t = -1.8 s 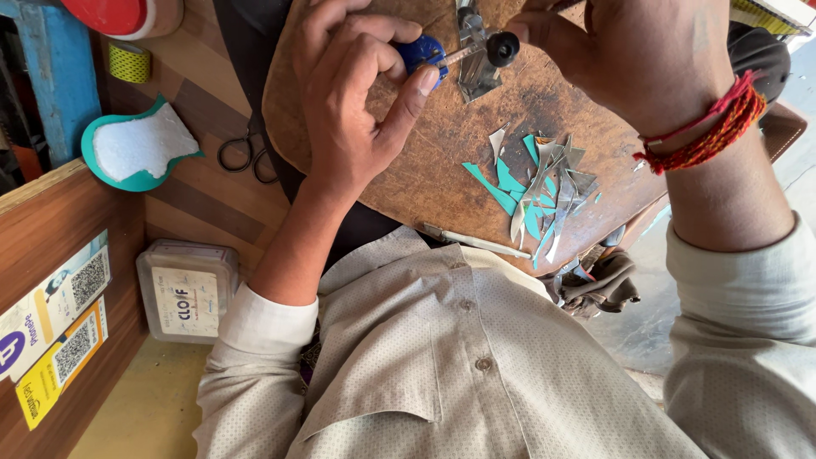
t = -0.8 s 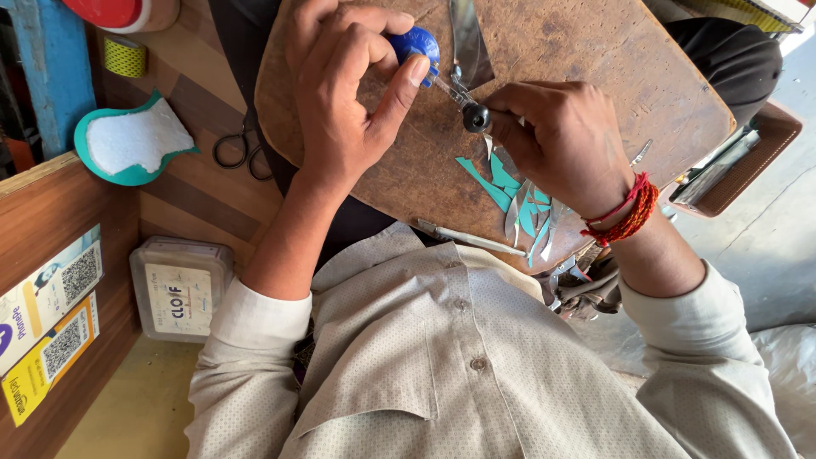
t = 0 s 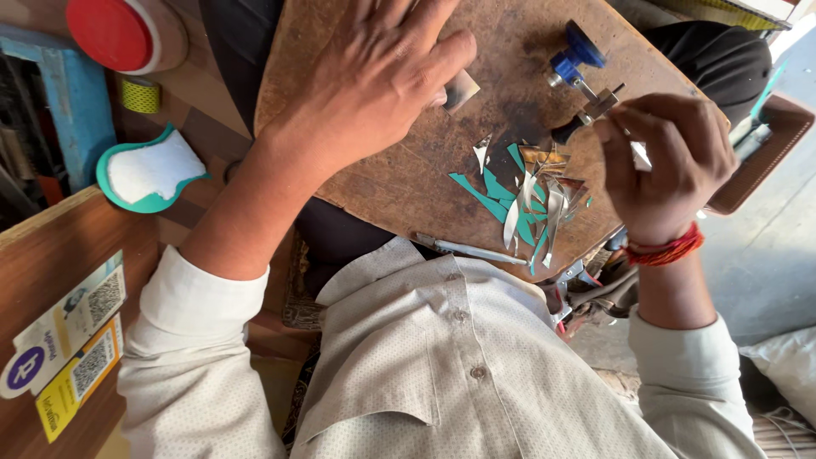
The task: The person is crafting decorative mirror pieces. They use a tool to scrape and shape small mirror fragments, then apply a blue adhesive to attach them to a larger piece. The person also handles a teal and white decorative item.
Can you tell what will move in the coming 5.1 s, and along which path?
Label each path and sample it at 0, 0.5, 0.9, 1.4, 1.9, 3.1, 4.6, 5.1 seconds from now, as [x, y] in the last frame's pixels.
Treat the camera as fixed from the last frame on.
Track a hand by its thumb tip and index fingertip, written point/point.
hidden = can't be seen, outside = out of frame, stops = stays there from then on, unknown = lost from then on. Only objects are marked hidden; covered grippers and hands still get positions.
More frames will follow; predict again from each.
leaf-shaped mirror piece: [459, 89] [445, 65] [441, 86] [441, 89] [488, 154] [461, 179] [500, 180] [520, 176]
grey pen-style glass cutter: [472, 251] [472, 251] [472, 251] [472, 251] [472, 251] [472, 251] [591, 190] [621, 185]
left hand: [429, 66]/[437, 55] [435, 111]/[413, 75] [454, 126]/[442, 131] [460, 128]/[449, 136] [485, 191]/[471, 188] [459, 154]/[452, 148] [498, 181]/[502, 140] [516, 189]/[527, 147]
right hand: [592, 115]/[608, 120] [468, 101]/[490, 82] [467, 129]/[492, 89] [484, 138]/[512, 120] [499, 149]/[524, 88] [510, 155]/[526, 130] [567, 206]/[554, 181] [540, 191]/[580, 171]

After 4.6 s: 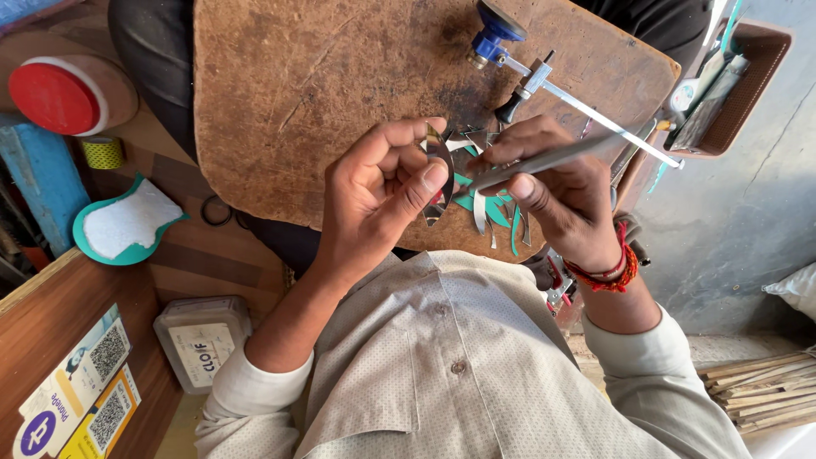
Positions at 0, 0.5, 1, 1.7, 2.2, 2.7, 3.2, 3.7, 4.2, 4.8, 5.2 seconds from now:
leaf-shaped mirror piece: [440, 168] [462, 161] [462, 159] [462, 161] [461, 158] [460, 162] [350, 89] [353, 67] [359, 67] [350, 64] [341, 66]
grey pen-style glass cutter: [548, 159] [575, 147] [579, 152] [573, 162] [564, 153] [570, 140] [539, 189] [549, 171] [511, 142] [446, 103] [394, 82]
left hand: [437, 170]/[437, 127] [459, 175]/[464, 129] [457, 174]/[465, 123] [461, 175]/[465, 124] [459, 175]/[463, 123] [461, 174]/[466, 125] [368, 99]/[389, 93] [342, 83]/[312, 33] [362, 95]/[345, 43] [339, 91]/[339, 59] [336, 86]/[331, 69]
right hand: [515, 182]/[498, 159] [487, 172]/[520, 144] [486, 172]/[523, 150] [484, 169]/[522, 153] [484, 169]/[520, 151] [484, 171]/[521, 154] [492, 167]/[501, 142] [506, 153]/[508, 136] [451, 118]/[466, 81] [391, 75]/[382, 52] [350, 57]/[348, 37]

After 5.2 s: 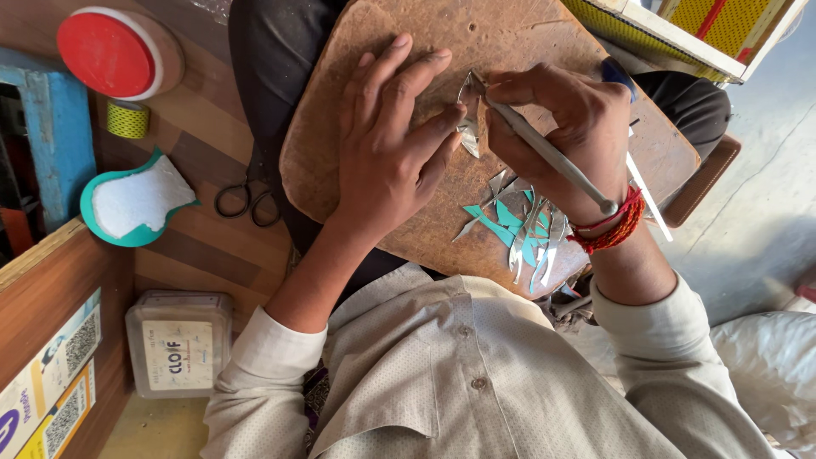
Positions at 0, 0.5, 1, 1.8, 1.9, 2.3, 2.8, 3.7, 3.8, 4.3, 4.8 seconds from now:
leaf-shaped mirror piece: [469, 115] [465, 112] [465, 112] [463, 110] [463, 111] [464, 109] [465, 110] [465, 107] [459, 107] [483, 135] [494, 179]
grey pen-style glass cutter: [546, 148] [535, 141] [536, 137] [527, 171] [525, 176] [520, 195] [531, 211] [538, 154] [532, 143] [563, 153] [585, 185]
left hand: [458, 130]/[458, 115] [453, 127]/[456, 111] [454, 128]/[456, 113] [451, 131]/[447, 121] [451, 131]/[446, 122] [448, 134]/[447, 121] [450, 135]/[450, 121] [450, 131]/[447, 126] [452, 133]/[449, 128] [462, 141]/[451, 108] [486, 180]/[476, 184]
right hand: [495, 114]/[503, 99] [484, 106]/[495, 94] [484, 106]/[489, 95] [483, 138]/[491, 127] [483, 140]/[489, 125] [482, 154]/[488, 146] [487, 184]/[490, 168] [488, 114]/[489, 93] [476, 112]/[483, 92] [481, 121]/[523, 106] [499, 175]/[539, 165]

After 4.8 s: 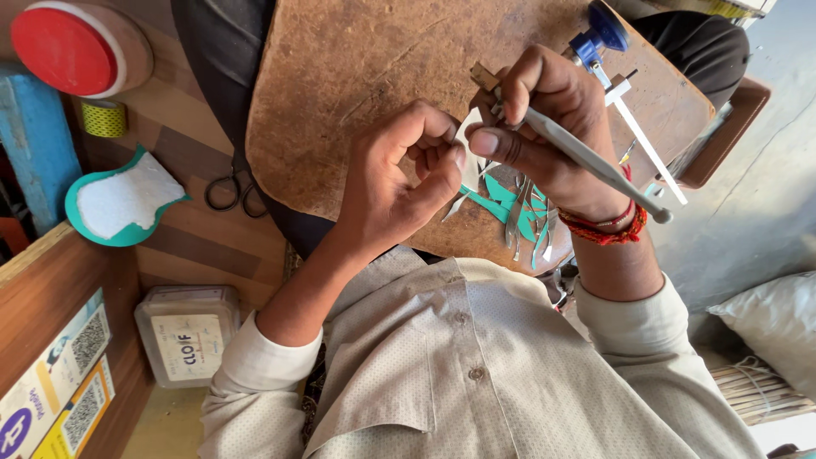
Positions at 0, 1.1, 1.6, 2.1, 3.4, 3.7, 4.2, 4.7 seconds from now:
leaf-shaped mirror piece: [469, 147] [516, 152] hidden hidden hidden hidden hidden hidden
grey pen-style glass cutter: [571, 145] [627, 180] [586, 282] [615, 282] [690, 211] [706, 220] [562, 279] [573, 283]
left hand: [461, 149]/[450, 154] [499, 162]/[487, 149] unknown
right hand: [473, 142]/[518, 127] [552, 128]/[598, 126] [532, 229]/[544, 222] [585, 239]/[615, 239] [687, 162]/[701, 189] [689, 174]/[709, 187] [538, 257]/[547, 250] [554, 255]/[568, 254]

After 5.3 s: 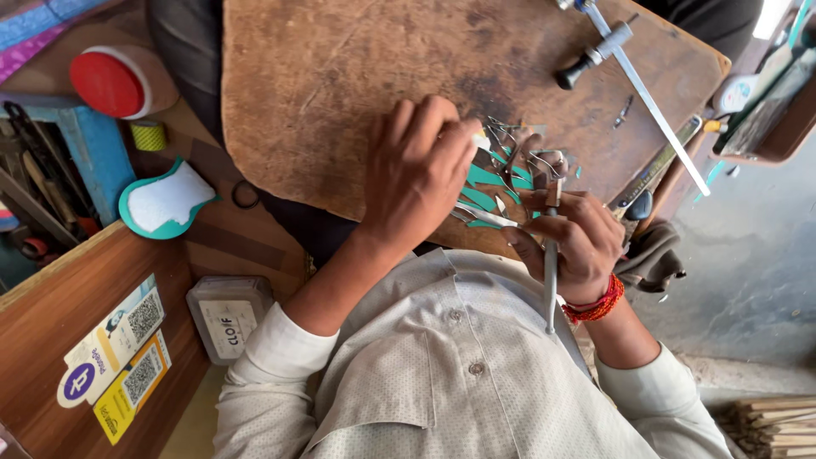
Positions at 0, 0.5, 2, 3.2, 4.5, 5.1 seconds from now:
grey pen-style glass cutter: [551, 255] [558, 236] [373, 103] [403, 65] [435, 120] [415, 128]
small mirror fragment: [481, 138] hidden [314, 39] [323, 49] [353, 60] [341, 60]
left hand: [474, 141]/[469, 137] [418, 115]/[409, 110] [306, 57]/[296, 41] [308, 63]/[297, 49] [352, 77]/[335, 55] [329, 75]/[314, 46]
right hand: [503, 223]/[532, 219] [517, 212]/[530, 174] [337, 69]/[334, 47] [349, 62]/[358, 28] [376, 83]/[387, 62] [376, 96]/[377, 77]

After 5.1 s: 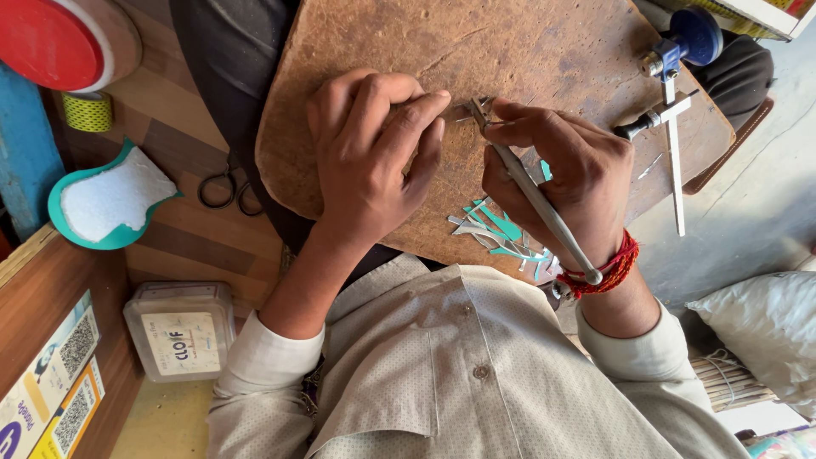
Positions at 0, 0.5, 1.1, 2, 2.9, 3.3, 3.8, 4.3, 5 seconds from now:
grey pen-style glass cutter: [535, 195] [528, 192] [553, 209] [572, 194] [521, 183] [510, 180] [566, 182] [539, 182] [520, 181]
small mirror fragment: [464, 111] [463, 109] [471, 113] hidden [446, 87] [446, 84] [447, 90] [458, 92] [460, 92]
left hand: [437, 120]/[443, 94] [437, 119]/[443, 93] [447, 126]/[451, 98] [458, 100]/[468, 92] [431, 100]/[431, 80] [430, 99]/[432, 78] [443, 97]/[440, 81] [442, 103]/[444, 89] [446, 103]/[444, 95]
right hand: [489, 151]/[502, 136] [486, 144]/[498, 132] [501, 159]/[506, 133] [521, 154]/[540, 143] [475, 131]/[482, 115] [471, 122]/[479, 113] [499, 122]/[506, 106] [486, 140]/[497, 122] [484, 135]/[488, 116]

